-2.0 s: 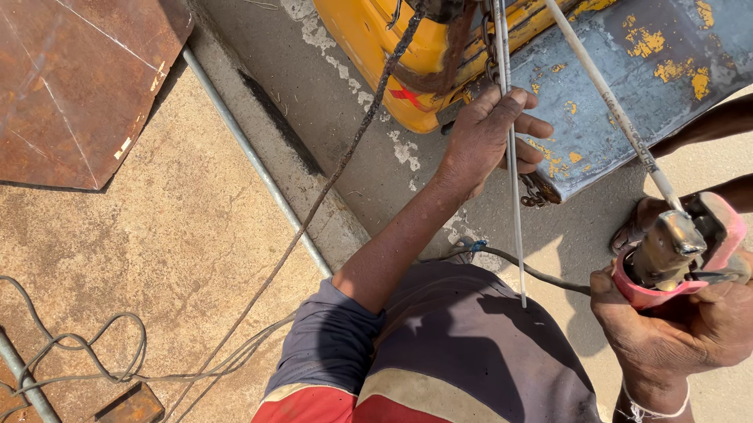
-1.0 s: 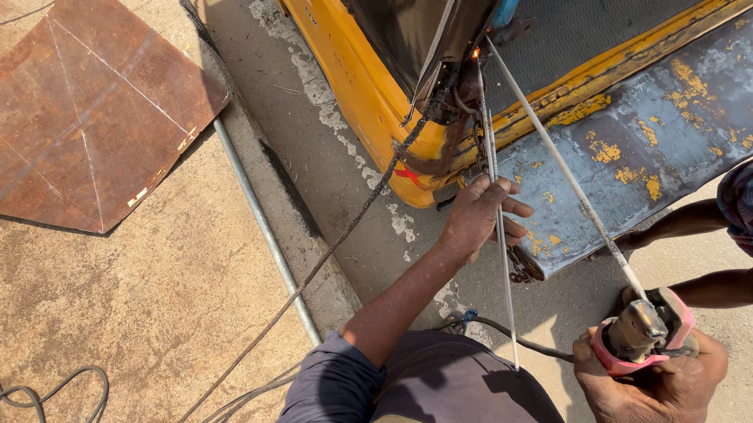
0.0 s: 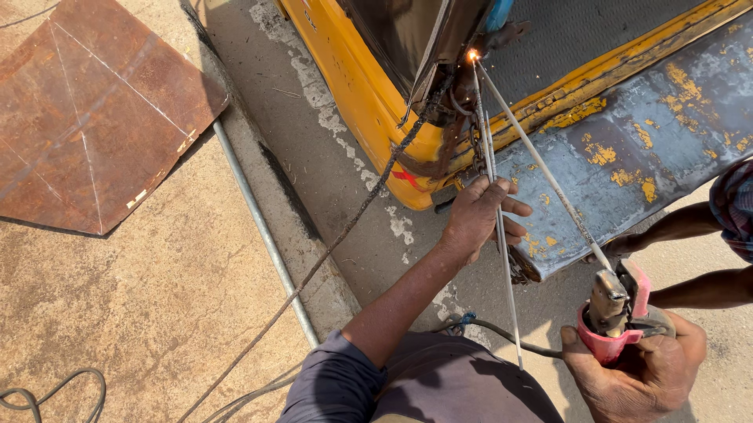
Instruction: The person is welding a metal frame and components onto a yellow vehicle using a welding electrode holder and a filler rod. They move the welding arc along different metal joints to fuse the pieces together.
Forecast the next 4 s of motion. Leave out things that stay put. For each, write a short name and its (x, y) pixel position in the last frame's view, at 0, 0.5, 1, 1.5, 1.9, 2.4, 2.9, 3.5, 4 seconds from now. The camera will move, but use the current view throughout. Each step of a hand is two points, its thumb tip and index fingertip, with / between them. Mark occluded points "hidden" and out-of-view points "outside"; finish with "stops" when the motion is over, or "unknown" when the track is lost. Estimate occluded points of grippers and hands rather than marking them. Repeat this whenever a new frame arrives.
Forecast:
pink electrode holder with electrode: (612, 314) (629, 326) (599, 305) (598, 308) (601, 311) (589, 298) (602, 313) (597, 306) (596, 305)
right hand: (565, 338)/(612, 319) (576, 338)/(606, 318) (555, 326)/(603, 313) (554, 324)/(601, 315) (552, 325)/(595, 306) (550, 318)/(597, 310) (553, 324)/(587, 308) (551, 326)/(585, 310) (554, 327)/(593, 306)

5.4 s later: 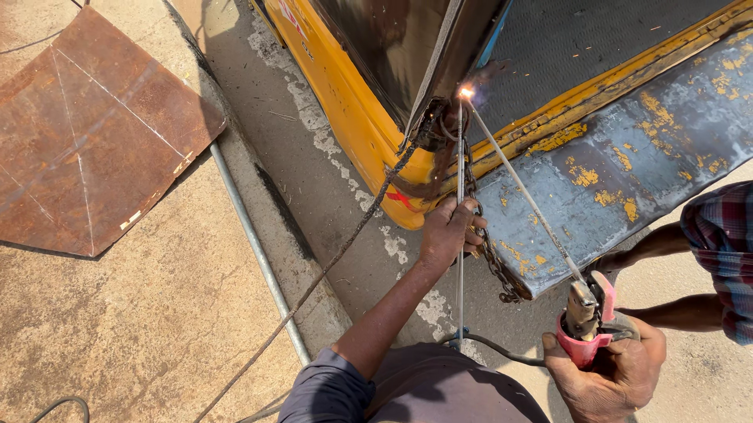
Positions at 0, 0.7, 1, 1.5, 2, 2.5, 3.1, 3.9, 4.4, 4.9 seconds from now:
pink electrode holder with electrode: (585, 321) (583, 320) (584, 320) (583, 320) (602, 338) (584, 313) (571, 313) (569, 306) (592, 313) (563, 302)
bunch of thin grey filler rods: (460, 223) (460, 229) (459, 227) (458, 228) (419, 211) (416, 216) (413, 218) (410, 216) (381, 210) (402, 230)
left hand: (471, 203)/(477, 206) (466, 223)/(472, 221) (465, 222)/(472, 220) (464, 221)/(471, 221) (428, 209)/(429, 199) (416, 230)/(419, 221) (413, 236)/(416, 228) (410, 232)/(413, 224) (379, 229)/(383, 221) (394, 264)/(398, 255)
right hand: (545, 340)/(587, 326) (541, 342)/(581, 324) (542, 340)/(586, 328) (542, 343)/(584, 331) (548, 343)/(576, 334) (542, 332)/(581, 321) (533, 331)/(570, 321) (531, 326)/(568, 316) (548, 324)/(584, 322) (526, 320)/(565, 314)

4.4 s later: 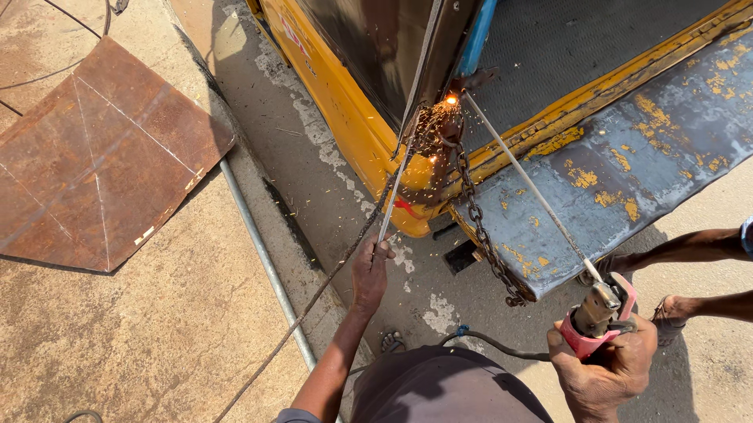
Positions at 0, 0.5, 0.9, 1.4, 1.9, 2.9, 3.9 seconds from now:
pink electrode holder with electrode: (594, 317) (564, 307) (568, 310) (569, 312) (621, 341) (591, 323) (588, 328)
bunch of thin grey filler rods: (385, 223) (406, 242) (406, 241) (407, 241) (401, 220) (399, 223) (395, 233)
left hand: (384, 242)/(388, 234) (399, 276)/(403, 266) (399, 274)/(403, 265) (401, 276)/(405, 267) (393, 270)/(397, 263) (390, 271)/(391, 261) (391, 279)/(393, 269)
right hand: (551, 330)/(586, 326) (529, 327)/(566, 319) (532, 328)/(567, 318) (534, 332)/(568, 322) (560, 343)/(599, 342) (553, 336)/(591, 333) (557, 340)/(594, 332)

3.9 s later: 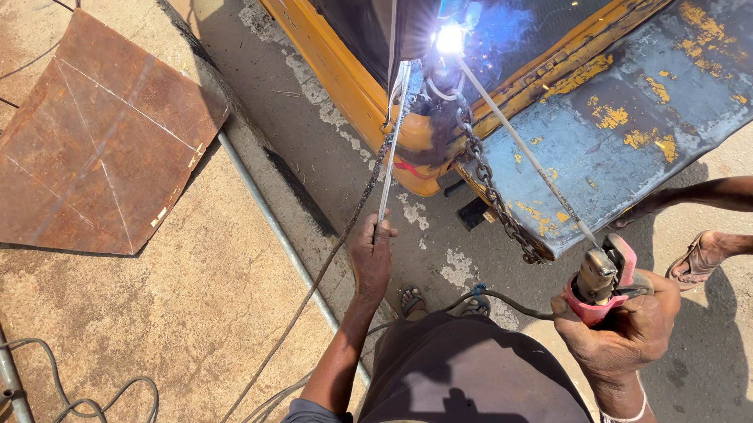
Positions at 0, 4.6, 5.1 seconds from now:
pink electrode holder with electrode: (598, 282) (572, 92) (571, 95)
right hand: (560, 293)/(604, 287) (610, 108)/(564, 108) (611, 114)/(562, 112)

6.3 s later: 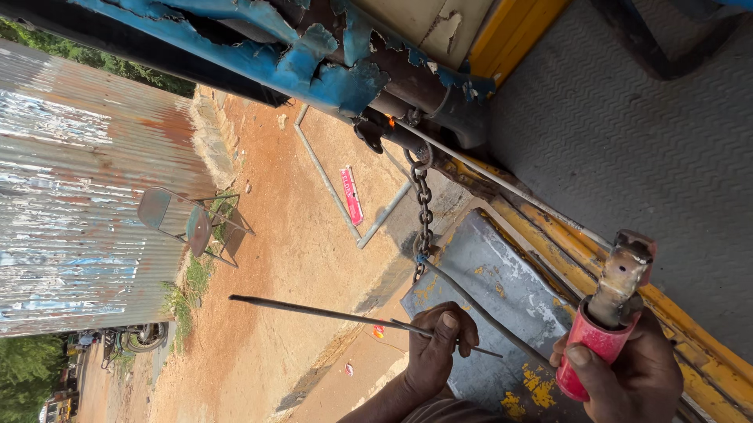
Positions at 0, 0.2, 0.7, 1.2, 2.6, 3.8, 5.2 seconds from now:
pink electrode holder with electrode: (605, 317) (607, 321) (614, 323) (597, 311) (588, 319) (580, 325) (577, 321)
bunch of thin grey filler rods: (365, 321) (392, 332) (407, 349) (431, 353) (435, 357) (430, 356) (425, 352)
left hand: (447, 312)/(466, 342) (469, 326)/(487, 354) (482, 341)/(499, 365) (497, 359)/(503, 381) (497, 369)/(518, 380) (495, 368)/(534, 351) (487, 364)/(513, 378)
right hand: (575, 346)/(589, 316) (578, 350)/(593, 314) (580, 352)/(596, 312) (568, 344)/(582, 312) (559, 348)/(578, 319) (548, 353)/(573, 329) (547, 348)/(567, 324)

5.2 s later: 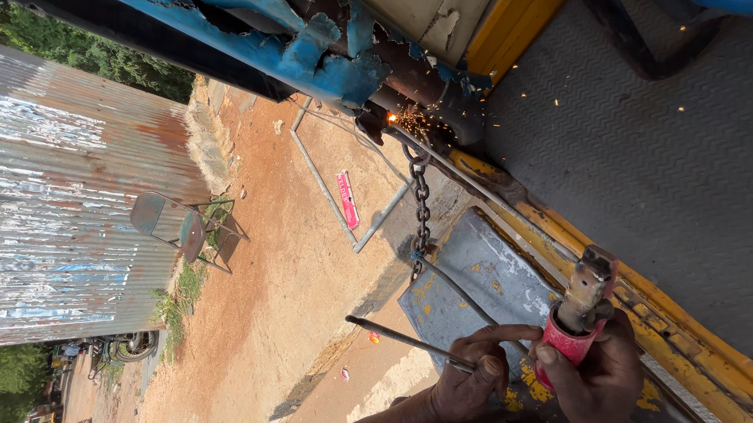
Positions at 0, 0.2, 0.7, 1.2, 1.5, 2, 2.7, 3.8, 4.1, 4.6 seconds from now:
bunch of thin grey filler rods: (426, 348) (426, 347) (423, 344) (423, 346) (423, 347) (422, 349) (418, 345) (414, 342) stops
left hand: (488, 359)/(512, 376) (490, 360)/(520, 364) (487, 356)/(519, 368) (490, 358)/(516, 373) (489, 361)/(523, 369) (490, 361)/(508, 384) (488, 360)/(499, 389) (486, 354)/(520, 360) (484, 359)/(517, 351) (485, 358)/(496, 382)

